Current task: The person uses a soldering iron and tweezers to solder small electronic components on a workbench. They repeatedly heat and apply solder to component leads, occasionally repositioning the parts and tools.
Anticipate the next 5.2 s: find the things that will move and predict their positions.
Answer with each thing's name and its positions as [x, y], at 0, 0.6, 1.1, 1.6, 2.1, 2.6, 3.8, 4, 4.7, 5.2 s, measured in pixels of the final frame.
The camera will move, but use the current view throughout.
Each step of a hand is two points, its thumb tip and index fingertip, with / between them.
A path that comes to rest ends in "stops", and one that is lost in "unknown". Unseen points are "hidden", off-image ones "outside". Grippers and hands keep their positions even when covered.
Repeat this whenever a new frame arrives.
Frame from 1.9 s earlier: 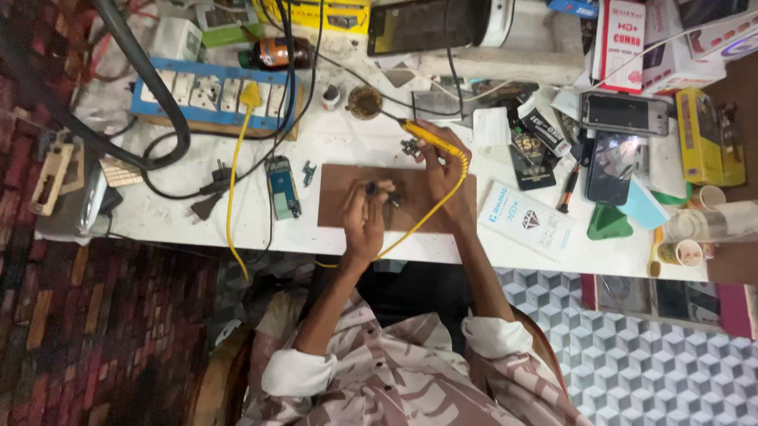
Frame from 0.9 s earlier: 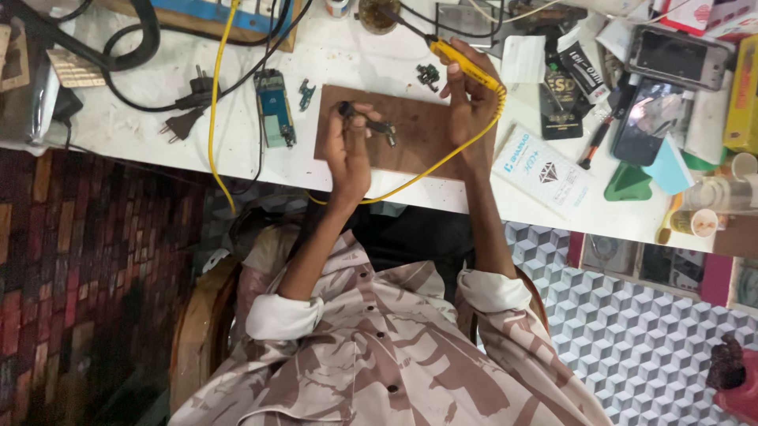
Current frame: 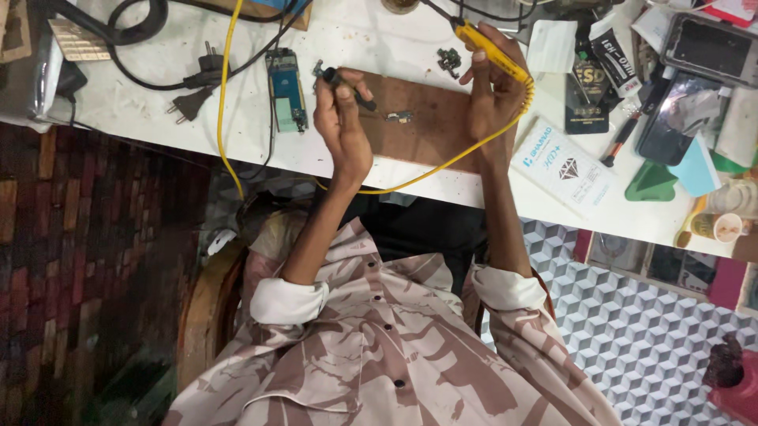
yellow soldering iron: [476, 38] [475, 34] [472, 32] [466, 25] [464, 33] [470, 31] [475, 41] [474, 35] [526, 81] [530, 99]
black and green screwdriver: [351, 92] [378, 87] [373, 88] [363, 73] [375, 81] [369, 84] [368, 68] [373, 73] [357, 66] [370, 70]
left hand: [344, 86]/[361, 80] [371, 78]/[390, 75] [369, 81]/[387, 79] [354, 73]/[374, 67] [367, 72]/[387, 70] [364, 76]/[383, 76] [360, 51]/[377, 55] [364, 58]/[381, 60] [348, 55]/[365, 55] [365, 60]/[383, 62]
right hand: [482, 49]/[485, 22] [481, 47]/[485, 21] [478, 48]/[482, 19] [471, 47]/[473, 17] [470, 49]/[475, 20] [477, 46]/[480, 18] [480, 48]/[475, 23] [478, 50]/[476, 23] [552, 88]/[537, 75] [568, 107]/[538, 92]

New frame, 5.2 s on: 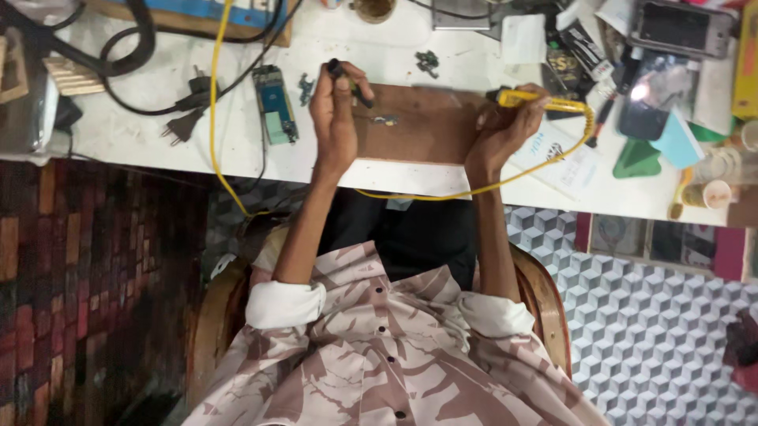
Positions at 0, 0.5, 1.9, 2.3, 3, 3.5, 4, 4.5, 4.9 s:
yellow soldering iron: [512, 98] [505, 102] [493, 101] [489, 101] [471, 92] [461, 79] [435, 44] [452, 43] [444, 47]
black and green screwdriver: [351, 86] [359, 79] [365, 87] [363, 86] [365, 90] [365, 90] [370, 90] stops
left hand: [344, 77]/[364, 77] [354, 69]/[370, 77] [358, 74]/[375, 78] [357, 74]/[372, 76] [359, 79]/[377, 80] [363, 79]/[378, 81] stops
right hand: [550, 103]/[520, 91] [538, 97]/[507, 100] [523, 86]/[496, 99] [521, 88]/[495, 101] [483, 68]/[475, 88] [459, 56]/[462, 79] [424, 67]/[423, 40] [436, 51]/[443, 36] [426, 71]/[436, 38]

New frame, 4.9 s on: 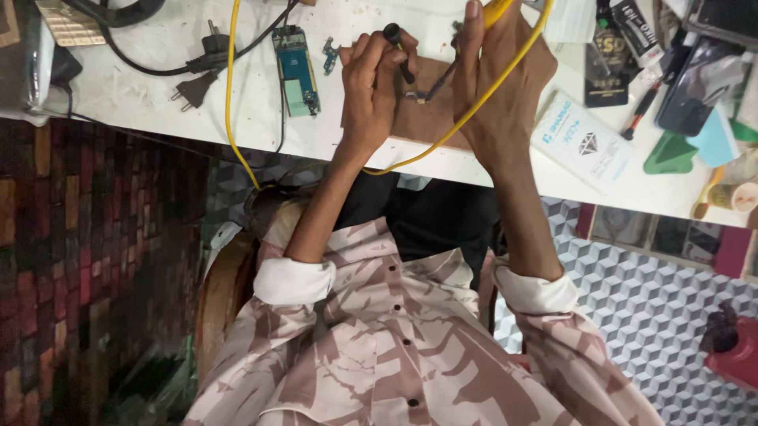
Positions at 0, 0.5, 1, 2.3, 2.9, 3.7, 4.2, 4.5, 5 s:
yellow soldering iron: [490, 14] [497, 51] [474, 28] [480, 42] [486, 50] [485, 50] [501, 47] [530, 92] [511, 38]
left hand: [393, 51]/[409, 50] [386, 53]/[405, 53] [393, 47]/[405, 56] [381, 48]/[401, 44] [384, 61]/[402, 52] [393, 63]/[405, 59] [393, 58]/[407, 59] [391, 56]/[405, 59] [392, 69]/[407, 65]
right hand: [466, 41]/[483, 3] [470, 51]/[490, 40] [469, 41]/[468, 30] [466, 52]/[457, 38] [469, 60]/[470, 45] [478, 69]/[459, 41] [480, 58]/[482, 45] [524, 62]/[514, 93] [503, 31]/[502, 35]

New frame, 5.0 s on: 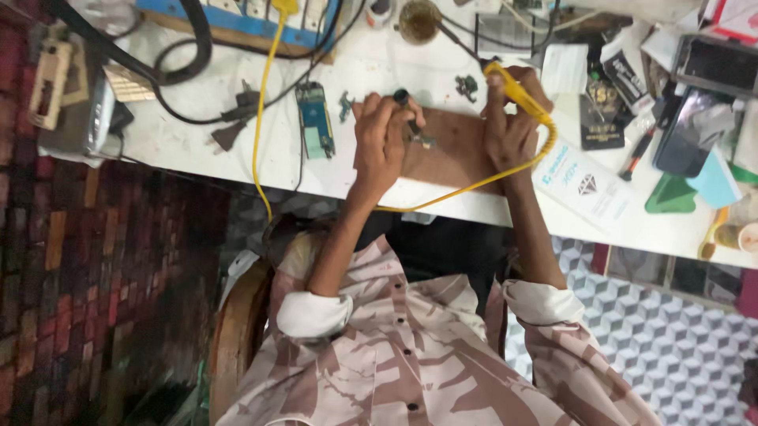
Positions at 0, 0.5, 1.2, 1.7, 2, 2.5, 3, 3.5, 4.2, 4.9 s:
yellow soldering iron: [505, 83] [491, 81] [489, 83] [501, 90] [493, 88] [482, 82] [477, 82] [469, 72] [466, 72] [465, 63]
black and green screwdriver: [407, 114] [411, 120] [412, 120] [413, 130] [394, 110] [396, 110] [391, 110] [404, 117] stops
left hand: [400, 113]/[413, 109] [401, 118]/[415, 115] [408, 114]/[418, 120] [407, 124]/[417, 130] [380, 98]/[394, 102] [389, 99]/[402, 105] [382, 99]/[397, 102] [396, 105]/[406, 108] stops
right hand: [497, 78]/[497, 80] [476, 79]/[486, 71] [475, 77]/[497, 67] [489, 81]/[512, 75] [478, 87]/[493, 78] [471, 79]/[481, 73] [466, 76]/[474, 67] [455, 68]/[467, 59] [452, 69]/[464, 55] [455, 66]/[467, 52]

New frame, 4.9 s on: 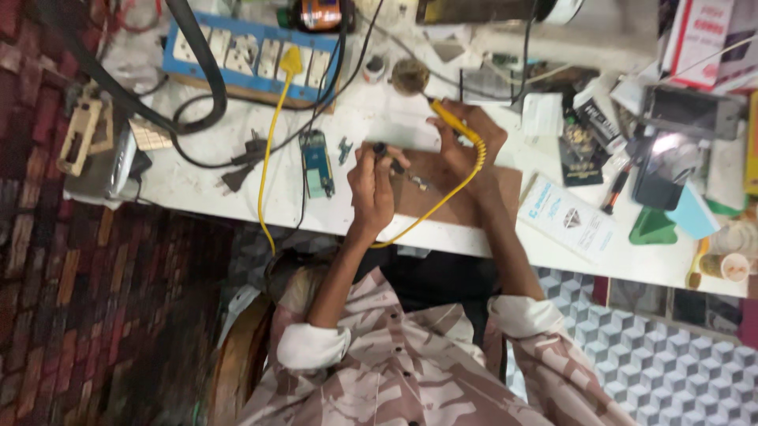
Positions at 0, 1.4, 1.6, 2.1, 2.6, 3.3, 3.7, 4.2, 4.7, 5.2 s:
yellow soldering iron: [445, 114] [529, 169] [528, 186] [517, 183] [514, 182] [512, 180] stops
left hand: [387, 154]/[397, 155] [380, 154]/[391, 155] [384, 152]/[394, 152] [387, 156]/[399, 159] [388, 163]/[404, 164] [388, 162]/[400, 160] [381, 161]/[393, 160] [381, 162]/[394, 160] [377, 161]/[388, 158] [373, 161]/[384, 158]
right hand: [436, 116]/[446, 105] [547, 179]/[539, 166] [560, 189]/[538, 180] [546, 180]/[524, 179] [545, 176]/[527, 177] [543, 174]/[523, 175] [541, 174]/[522, 174] [539, 176]/[519, 175] stops

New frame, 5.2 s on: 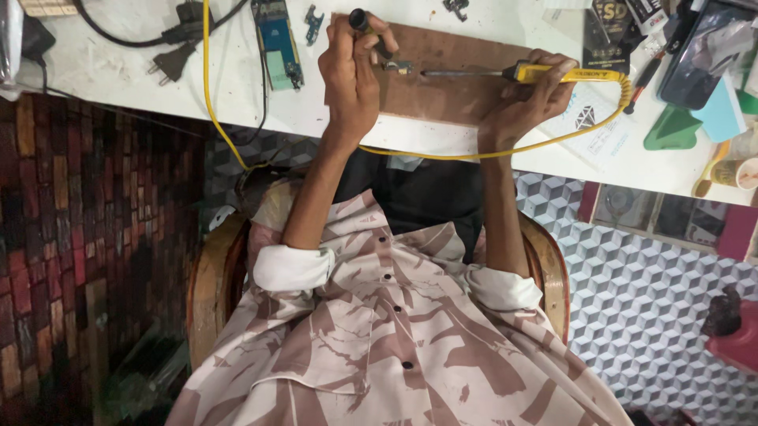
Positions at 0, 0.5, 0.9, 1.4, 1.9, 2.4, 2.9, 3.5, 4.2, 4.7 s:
yellow soldering iron: [529, 75] [534, 67] [527, 71] [528, 74] [529, 70] [529, 72] [527, 72] [529, 72] [526, 73] [514, 73]
right hand: [568, 70]/[548, 67] [577, 61]/[550, 58] [573, 66]/[546, 64] [571, 67]/[545, 67] [573, 67]/[544, 61] [573, 67]/[545, 62] [571, 67]/[543, 65] [573, 63]/[545, 63] [568, 66]/[542, 65] [554, 61]/[536, 59]

